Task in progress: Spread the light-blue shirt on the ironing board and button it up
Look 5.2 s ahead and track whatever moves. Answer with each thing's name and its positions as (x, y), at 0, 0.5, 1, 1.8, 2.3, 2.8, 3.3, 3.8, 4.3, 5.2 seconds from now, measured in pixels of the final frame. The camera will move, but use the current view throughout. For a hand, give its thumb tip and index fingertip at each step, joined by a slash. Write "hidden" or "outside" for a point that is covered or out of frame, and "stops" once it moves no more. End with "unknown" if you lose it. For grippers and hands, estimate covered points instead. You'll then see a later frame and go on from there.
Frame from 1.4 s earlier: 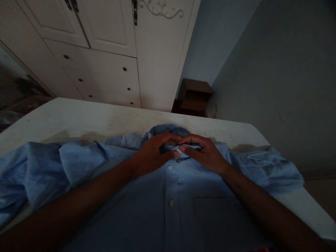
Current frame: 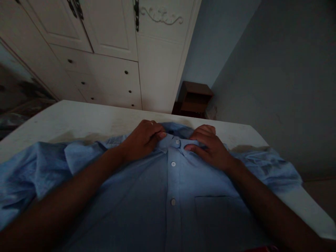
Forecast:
light-blue button-up shirt: (170, 199) (169, 196) (168, 195) (168, 199) (169, 189) (168, 181) (167, 182) (168, 183) (169, 182) (169, 185)
left hand: (168, 134)/(163, 140) (168, 136)/(167, 133) (162, 147)/(158, 142) (160, 166)/(161, 148) (143, 142)/(138, 131) (127, 118)/(127, 119) (144, 122)/(143, 117) (161, 138)/(167, 136) (161, 132)/(163, 134) (158, 141)/(164, 133)
right hand: (185, 149)/(188, 145) (181, 140)/(188, 138) (180, 140)/(182, 126) (176, 161)/(166, 155) (176, 130)/(172, 129) (186, 122)/(184, 121) (186, 119)/(183, 119) (162, 153)/(164, 153) (166, 147)/(165, 146) (163, 148)/(168, 149)

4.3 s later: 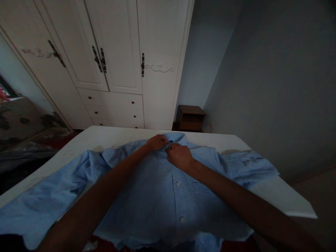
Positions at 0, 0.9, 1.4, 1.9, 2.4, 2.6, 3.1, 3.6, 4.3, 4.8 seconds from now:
left hand: (165, 143)/(167, 145) (163, 149)/(168, 143) (164, 147)/(164, 148) (167, 147)/(168, 145) stops
right hand: (170, 153)/(169, 153) (168, 153)/(171, 155) (170, 150)/(171, 152) (171, 147)/(171, 149) (170, 148)/(171, 151) (170, 148)/(171, 151) (170, 148)/(172, 151) (170, 149)/(170, 144) (169, 148)/(168, 148) (168, 149)/(167, 144)

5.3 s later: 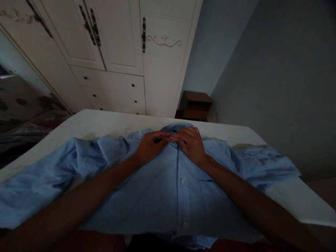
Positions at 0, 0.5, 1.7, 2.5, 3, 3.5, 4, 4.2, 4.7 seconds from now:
left hand: (171, 140)/(172, 137) (170, 140)/(172, 139) (172, 144)/(173, 141) (171, 144)/(170, 143) (170, 140)/(169, 140) (169, 141)/(169, 142) (170, 143)/(170, 142) (171, 143)/(171, 142) (170, 146)/(172, 144)
right hand: (173, 137)/(171, 139) (175, 137)/(171, 139) (177, 144)/(176, 144) (177, 145)/(176, 144) (175, 141)/(174, 140) (174, 141)/(173, 140) (175, 142)/(173, 142) (175, 142)/(175, 142) (177, 143)/(177, 144)

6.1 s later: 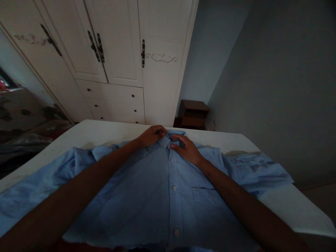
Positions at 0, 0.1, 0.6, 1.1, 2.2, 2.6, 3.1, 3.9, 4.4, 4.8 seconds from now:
left hand: (164, 135)/(166, 135) (165, 135)/(166, 134) (166, 160)/(166, 141) (158, 145)/(159, 135) (141, 129)/(140, 134) (132, 142)/(124, 143) (108, 131)/(98, 135) (178, 148)/(179, 140) (177, 145)/(181, 137) (178, 148)/(180, 146)
right hand: (171, 145)/(170, 137) (171, 146)/(169, 137) (173, 146)/(166, 140) (181, 146)/(175, 140) (163, 126)/(158, 127) (164, 127)/(161, 128) (181, 135)/(169, 132) (185, 158)/(185, 155) (183, 155)/(181, 154) (178, 155)/(179, 155)

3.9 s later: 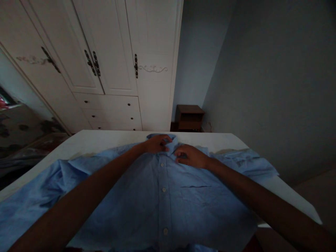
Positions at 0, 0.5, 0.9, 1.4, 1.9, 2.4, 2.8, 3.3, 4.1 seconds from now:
left hand: (169, 151)/(171, 143) (168, 148)/(172, 140) (169, 150)/(171, 149) (169, 155)/(168, 153) (167, 151)/(165, 152) stops
right hand: (176, 159)/(176, 157) (175, 157)/(172, 157) (169, 157)/(171, 157) (171, 156)/(172, 157) (171, 153)/(171, 155) stops

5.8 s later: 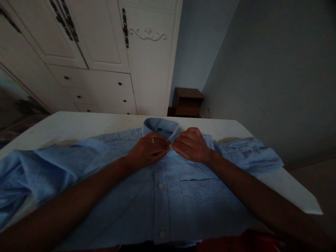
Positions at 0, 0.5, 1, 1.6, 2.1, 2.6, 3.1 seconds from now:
left hand: (169, 150)/(169, 153) (168, 149)/(170, 149) (166, 146)/(171, 147) (166, 150)/(167, 149) (165, 145)/(165, 146) (165, 144)/(167, 138) (167, 137)/(164, 141)
right hand: (174, 147)/(174, 148) (174, 148)/(172, 148) (172, 147)/(172, 147) (172, 146)/(171, 146) (173, 145)/(171, 145) (175, 151)/(173, 150) (170, 142)/(168, 128)

